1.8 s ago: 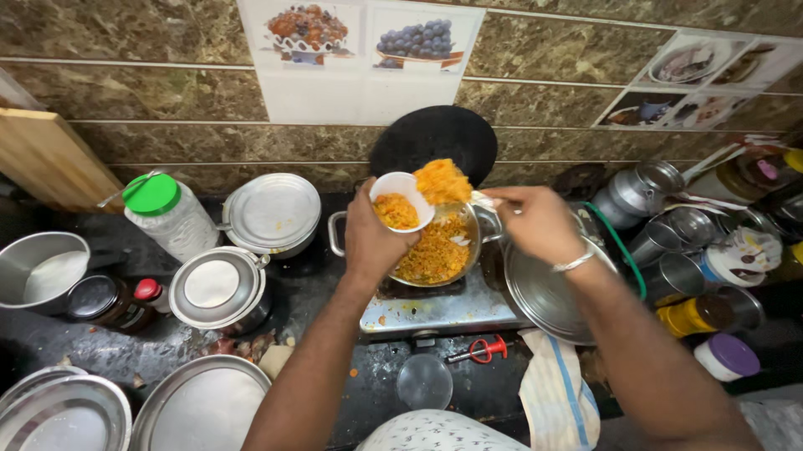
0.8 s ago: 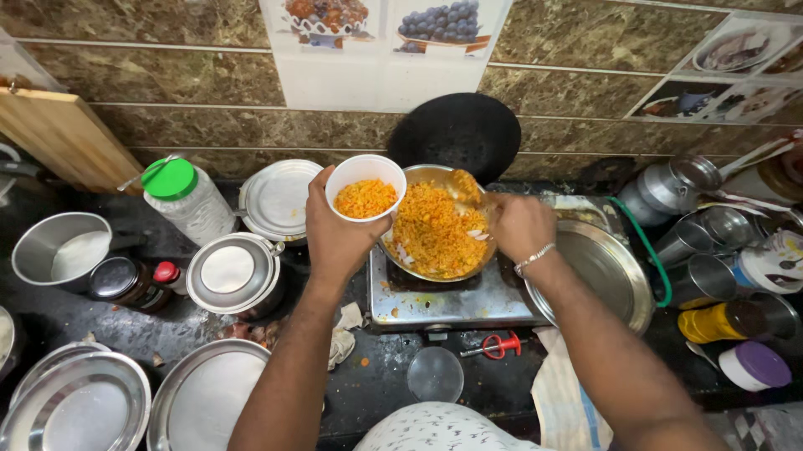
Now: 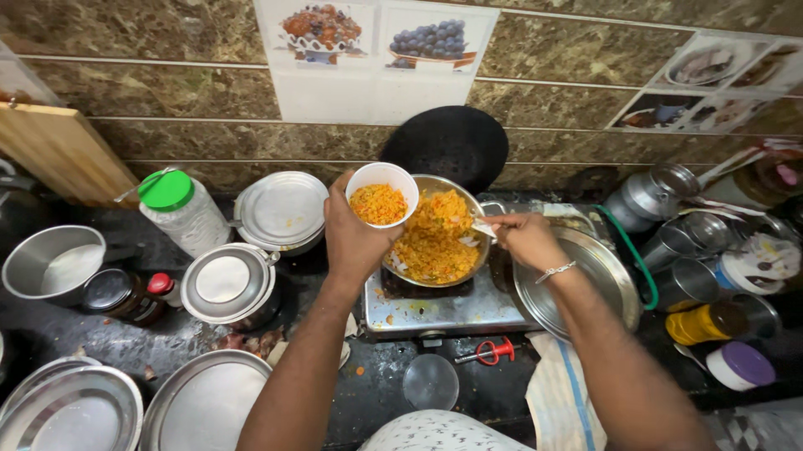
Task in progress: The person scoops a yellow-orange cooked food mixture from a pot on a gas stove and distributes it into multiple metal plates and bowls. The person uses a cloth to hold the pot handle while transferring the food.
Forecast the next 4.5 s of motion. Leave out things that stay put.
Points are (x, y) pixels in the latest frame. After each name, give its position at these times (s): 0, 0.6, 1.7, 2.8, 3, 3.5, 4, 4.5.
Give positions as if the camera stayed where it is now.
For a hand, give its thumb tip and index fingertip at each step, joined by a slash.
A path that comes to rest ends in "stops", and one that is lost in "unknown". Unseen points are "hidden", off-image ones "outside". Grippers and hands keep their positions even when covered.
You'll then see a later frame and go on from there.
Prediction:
small white plastic bowl: (381, 195) (437, 212) (352, 216) (420, 224) (411, 236) (303, 306) (324, 306) (307, 309)
steel serving spoon: (464, 219) (467, 194) (462, 211) (455, 199) (428, 232) (464, 240) (453, 266) (463, 214)
wide flat steel plate: (208, 408) (208, 408) (208, 408) (208, 408) (208, 408) (208, 408) (208, 408) (206, 435)
left hand: (400, 223)/(348, 173) (447, 244)/(402, 190) (380, 233)/(317, 191) (435, 249)/(388, 184) (431, 258)/(383, 194) (337, 318)/(278, 279) (347, 332)/(301, 308) outside
right hand: (496, 228)/(487, 222) (499, 226)/(482, 205) (481, 217)/(477, 218) (501, 233)/(482, 213) (478, 260)/(451, 237) (495, 254)/(485, 237) (486, 273)/(480, 267) (485, 226)/(482, 218)

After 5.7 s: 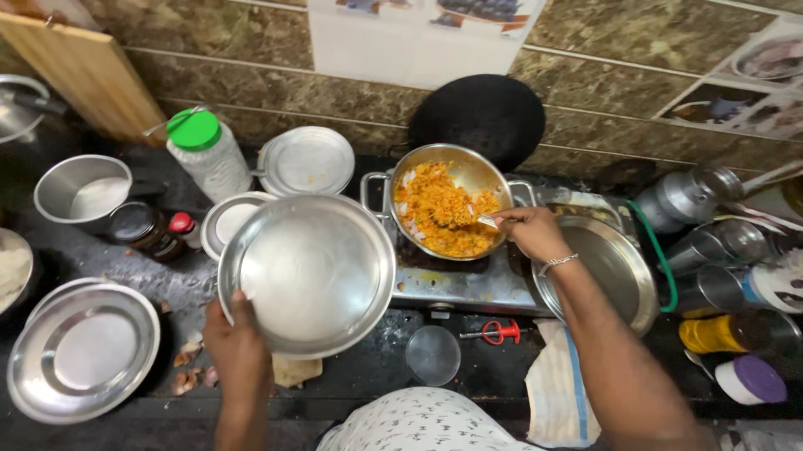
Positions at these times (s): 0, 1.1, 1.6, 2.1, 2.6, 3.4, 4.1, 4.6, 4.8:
steel serving spoon: (474, 217) (495, 218) (465, 209) (438, 172) (478, 209) (479, 178) (428, 196) (468, 226) (460, 218)
wide flat steel plate: (307, 276) (322, 182) (322, 169) (396, 179) (308, 176) (352, 173) (368, 192) (296, 244) (281, 256)
left hand: (239, 295)/(251, 292) (255, 210)/(269, 201) (263, 200)/(278, 199) (334, 188)/(350, 195) (248, 204)/(265, 197) (295, 188)/(309, 184) (307, 201)/(326, 197) (230, 260)/(248, 248) (220, 276)/(236, 258)
right hand: (497, 222)/(494, 217) (513, 224)/(502, 217) (492, 216)/(488, 210) (486, 202)/(466, 183) (491, 204)/(488, 201) (512, 190)/(508, 181) (476, 223)/(464, 207) (503, 231)/(498, 222) (489, 227)/(480, 222)

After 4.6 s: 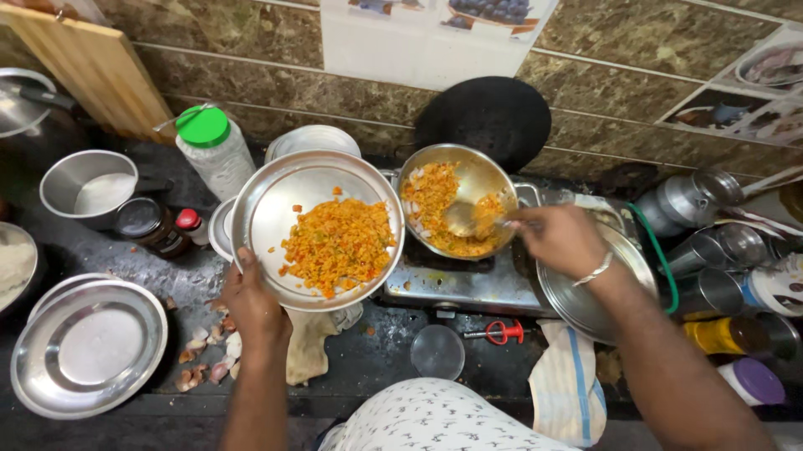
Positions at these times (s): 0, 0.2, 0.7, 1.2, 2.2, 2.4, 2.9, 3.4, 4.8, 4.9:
steel serving spoon: (479, 220) (471, 213) (468, 233) (488, 201) (501, 199) (465, 214) (448, 227) (471, 211) (486, 204) (479, 192)
wide flat steel plate: (317, 231) (304, 240) (296, 237) (332, 205) (330, 215) (287, 220) (295, 224) (322, 219) (269, 338) (266, 342)
left hand: (243, 250)/(260, 239) (233, 266)/(248, 249) (225, 267)/(243, 253) (264, 228)/(278, 221) (258, 235)/(277, 228) (215, 250)/(236, 237) (221, 258)/(242, 245) (251, 245)/(272, 234) (198, 374)/(218, 354) (200, 381)/(220, 361)
right hand: (515, 225)/(509, 216) (500, 221)/(491, 217) (482, 230)/(479, 224) (511, 208)/(508, 199) (522, 211)/(522, 200) (495, 227)/(487, 220) (465, 230)/(460, 223) (485, 217)/(479, 210) (509, 211)/(507, 202) (508, 204)/(505, 196)

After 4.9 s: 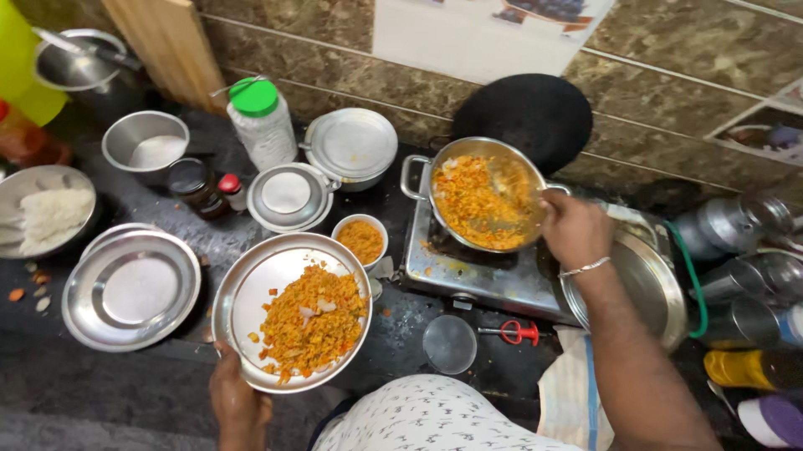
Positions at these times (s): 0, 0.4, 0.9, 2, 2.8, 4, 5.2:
steel serving spoon: (517, 190) (519, 182) (512, 194) (530, 206) (536, 183) (485, 162) (531, 201)
wide flat steel plate: (292, 313) (253, 331) (248, 328) (271, 309) stops
deep wide-rimmed steel plate: (132, 289) (132, 289) (132, 289) (133, 300) (236, 249) (343, 267) (349, 277)
left hand: (228, 342)/(246, 326) (212, 367)/(234, 355) (225, 355)/(238, 365) (126, 345)/(123, 354) (189, 283)/(177, 298) (286, 278)/(293, 274) (293, 285)/(299, 281)
right hand: (546, 205)/(543, 197) (544, 201)/(545, 192) (542, 219)/(541, 207) (550, 231)/(551, 225) (556, 190)/(558, 186) (506, 182)/(493, 175) (576, 232)/(557, 219)

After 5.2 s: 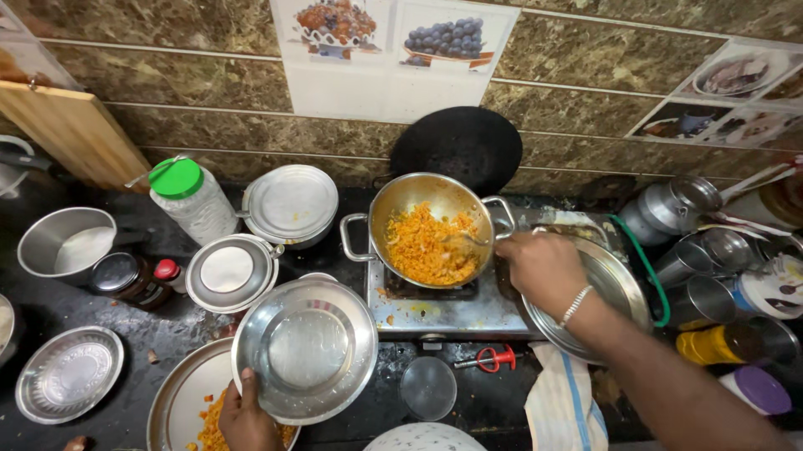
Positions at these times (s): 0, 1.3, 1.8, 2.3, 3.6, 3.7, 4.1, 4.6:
steel serving spoon: (470, 239) (441, 248) (453, 231) (430, 280) (438, 247) (438, 245) (439, 279) (432, 285)
deep wide-rimmed steel plate: (305, 351) (357, 337) (349, 328) (361, 331) (360, 336) (359, 336) (368, 334) (375, 339)
left hand: (249, 370)/(256, 362) (299, 343)/(314, 336) (298, 333)/(304, 330) (307, 338)/(321, 338) (302, 338)/(315, 336) (302, 339)/(316, 337) (314, 338)/(329, 338) (318, 338)/(332, 340)
right hand: (518, 263)/(498, 252) (458, 250)/(451, 245) (477, 237)/(476, 230) (464, 285)/(458, 276) (452, 247)/(450, 245) (460, 245)/(456, 241) (471, 286)/(465, 279) (470, 301)/(471, 292)

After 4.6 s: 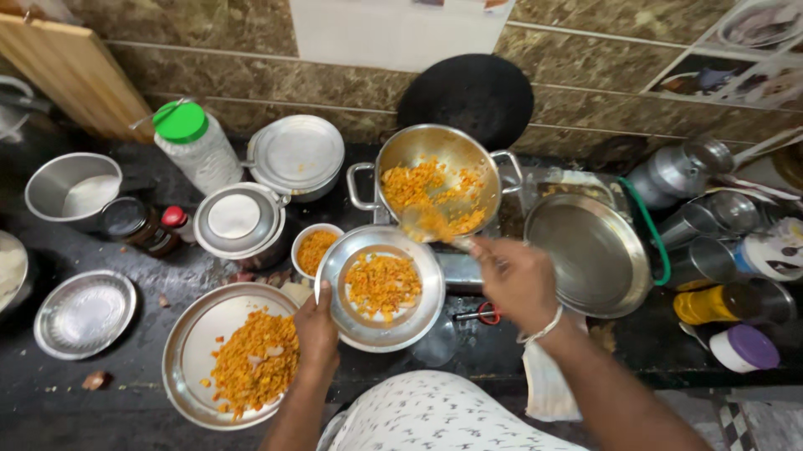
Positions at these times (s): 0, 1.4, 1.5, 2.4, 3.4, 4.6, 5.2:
steel serving spoon: (442, 232) (443, 210) (449, 177) (456, 219) (422, 257) (663, 293) (679, 262)
deep wide-rimmed steel plate: (380, 288) (377, 293) (381, 292) (380, 289) (382, 282) (477, 307) (507, 283)
large round steel tray: (587, 256) (587, 256) (587, 256) (587, 256) (587, 256) (586, 250) (601, 240)
left hand: (325, 284)/(338, 287) (324, 284)/(337, 289) (327, 284)/(340, 291) (325, 283)/(340, 290) (330, 283)/(342, 289) (443, 325)/(447, 323) (480, 308)/(479, 304)
right hand: (479, 249)/(480, 240) (471, 220)/(463, 212) (469, 196)/(472, 181) (471, 219)/(467, 215) (457, 270)/(451, 261) (629, 315)/(631, 320) (647, 280)/(641, 286)

